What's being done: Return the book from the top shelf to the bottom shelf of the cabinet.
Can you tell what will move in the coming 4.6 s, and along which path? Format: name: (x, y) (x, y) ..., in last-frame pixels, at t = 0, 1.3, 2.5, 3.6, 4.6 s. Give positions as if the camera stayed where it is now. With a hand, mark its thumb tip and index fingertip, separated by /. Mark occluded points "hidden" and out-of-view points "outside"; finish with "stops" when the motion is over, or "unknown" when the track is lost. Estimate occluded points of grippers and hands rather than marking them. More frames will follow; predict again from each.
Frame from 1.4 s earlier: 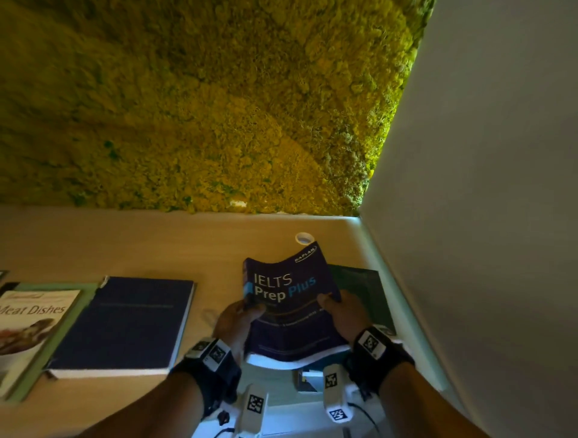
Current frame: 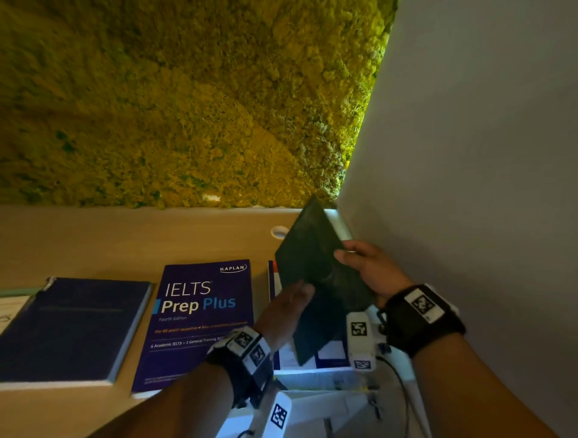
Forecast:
framed blue picture with dark green back: (318, 275) (92, 321) (75, 321) stops
purple 6 Practice Tests for IELTS book: (316, 357) (316, 357) (315, 314) (194, 309) (202, 321)
left hand: (313, 281)/(322, 289) (84, 317)/(76, 297) (304, 313)/(290, 302) (185, 306)/(184, 301) (182, 319)/(176, 296)
right hand: (338, 254)/(332, 252) (126, 347)/(131, 334) (350, 320)/(353, 327) (236, 313)/(246, 302) (241, 322)/(250, 320)

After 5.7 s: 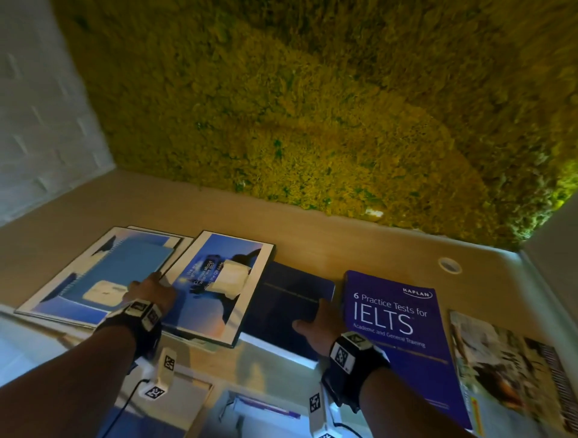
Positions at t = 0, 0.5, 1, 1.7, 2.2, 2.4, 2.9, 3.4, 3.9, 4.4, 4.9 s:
framed blue picture with dark green back: (212, 284) (191, 289) (200, 285) stops
purple 6 Practice Tests for IELTS book: (402, 341) (402, 341) (402, 341) (402, 341) (402, 341) (402, 341) (402, 341) (402, 341) (400, 393) (396, 393) (380, 418)
navy hardcover book with torn spine: (287, 309) (288, 306) (295, 303) (313, 265) (380, 269) (394, 262) (371, 321) (363, 320) (359, 318) (361, 320) (365, 340)
left hand: (175, 283)/(163, 288) (223, 291)/(221, 280) (268, 297)/(251, 290) (292, 259)/(292, 253) (383, 253)/(389, 255) (401, 244)/(409, 246) (383, 312)/(372, 303) (365, 312)/(360, 303) (359, 316)/(350, 308) (373, 311)/(359, 323) (367, 324)/(353, 337)
right hand: (292, 320)/(323, 300) (290, 320)/(318, 288) (297, 293)/(323, 282) (371, 284)/(377, 258) (465, 293)/(465, 273) (486, 282)/(489, 268) (436, 344)/(447, 320) (424, 348)/(439, 326) (420, 333)/(422, 329) (423, 325)/(417, 335) (420, 335)/(410, 358)

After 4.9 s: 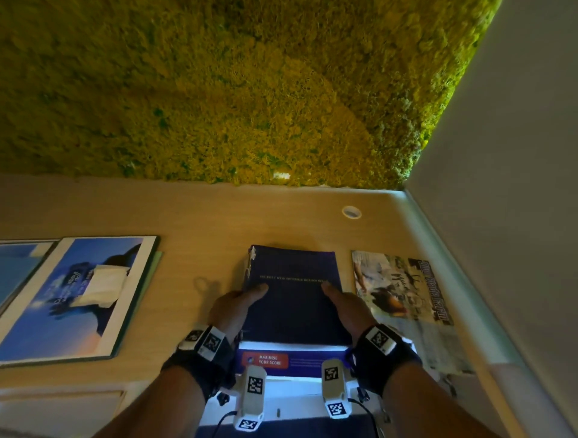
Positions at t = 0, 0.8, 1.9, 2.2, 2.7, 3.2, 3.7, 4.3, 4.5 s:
purple 6 Practice Tests for IELTS book: (291, 362) outside outside (286, 399) (287, 382) (287, 383) (287, 376) stops
navy hardcover book with torn spine: (293, 296) outside (302, 435) (289, 387) (288, 370) (288, 376) (285, 372) (277, 374) (277, 374)
left hand: (270, 282)/(266, 297) (258, 425)/(259, 407) (280, 395)/(283, 394) (276, 357)/(275, 354) (274, 351)/(262, 334) (281, 395)/(278, 349) (279, 387)/(278, 346) (279, 384)/(276, 348) (295, 403)/(292, 380)
right hand: (321, 279)/(321, 301) (351, 404)/(324, 414) (321, 385)/(312, 385) (310, 347)/(303, 345) (303, 338)/(302, 337) (297, 344)/(294, 335) (293, 342)/(292, 328) (289, 366)/(288, 353) (302, 391)/(297, 387)

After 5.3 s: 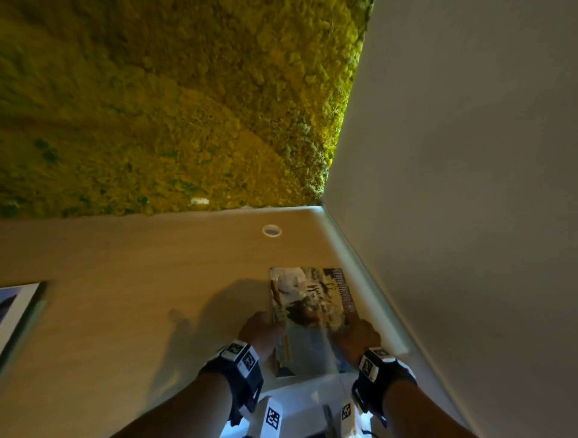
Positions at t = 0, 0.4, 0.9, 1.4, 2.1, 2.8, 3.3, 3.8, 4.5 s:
framed blue picture with dark green back: (13, 312) (13, 312) (13, 312) (13, 312) (13, 312) outside outside (1, 357) (257, 318)
glossy magazine with yellow title: (312, 318) (284, 323) (170, 291) (131, 306) (132, 342) (129, 329) stops
left hand: (289, 324)/(281, 325) (256, 320)/(243, 319) (193, 272)/(194, 268) (85, 316)/(101, 316) (94, 347)/(100, 346) outside outside outside (228, 323)/(215, 306)
right hand: (328, 324)/(339, 315) (311, 322)/(314, 330) (186, 287)/(174, 289) (168, 302)/(164, 313) (140, 321)/(144, 314) outside/(10, 348) (36, 351)/(36, 353) (34, 336)/(37, 335) (288, 314)/(298, 305)

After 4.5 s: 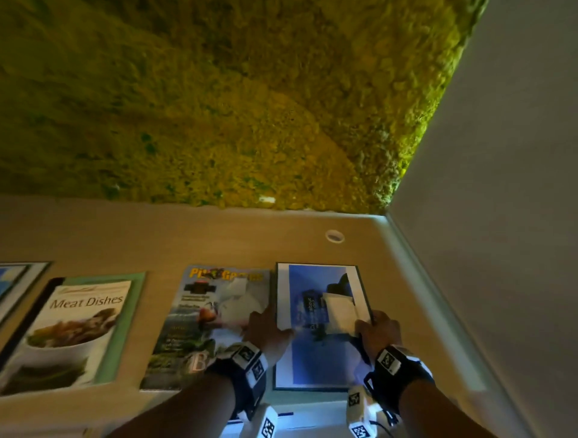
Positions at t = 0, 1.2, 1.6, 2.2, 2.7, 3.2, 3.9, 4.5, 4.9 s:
framed blue picture with dark green back: (321, 323) (302, 304) stops
Meat Dishes cookbook with green book: (70, 331) (76, 340) (87, 322) (222, 325) (224, 329) (243, 306) stops
blue spiral notebook: outside outside outside outside outside outside outside (95, 278) (111, 330)
left hand: (301, 326)/(285, 306) (30, 348)/(22, 348) (33, 325)/(39, 312) (179, 319)/(178, 316) (170, 327)/(164, 319) outside outside (32, 317)/(30, 319) (63, 328)/(70, 303)
right hand: (357, 326)/(364, 318) (102, 326)/(119, 319) (111, 309)/(129, 309) (239, 320)/(243, 326) (219, 308)/(227, 294) (28, 336)/(24, 335) outside/(4, 343) (131, 279)/(118, 285) (148, 311)/(136, 298)

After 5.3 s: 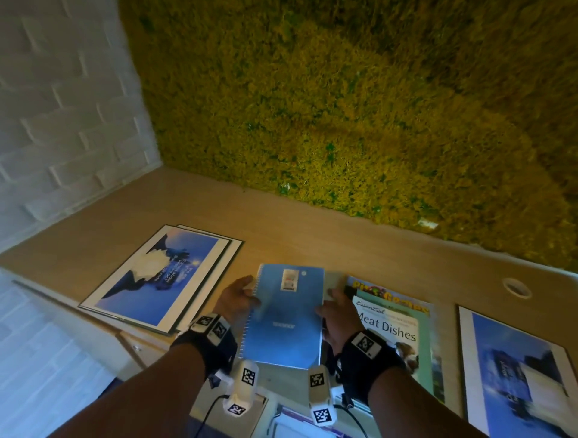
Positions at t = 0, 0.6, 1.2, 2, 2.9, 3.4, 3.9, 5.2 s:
blue spiral notebook: (284, 316) (310, 280) (285, 302) (276, 333) stops
pair of framed blue pictures: (160, 277) (160, 277) (160, 277) (174, 278) (201, 296) (268, 244) (269, 266) (485, 375)
left hand: (258, 308)/(258, 281) (269, 288)/(271, 276) (265, 306)/(266, 297) (184, 276)/(173, 262) (152, 279)/(144, 290) (229, 239)/(225, 235) (255, 272)/(248, 260) (495, 377)/(468, 362)
right hand: (316, 312)/(315, 291) (348, 264)/(326, 276) (314, 327)/(306, 311) (222, 304)/(230, 291) (221, 276)/(222, 282) (300, 250)/(310, 243) (328, 291)/(336, 279) outside

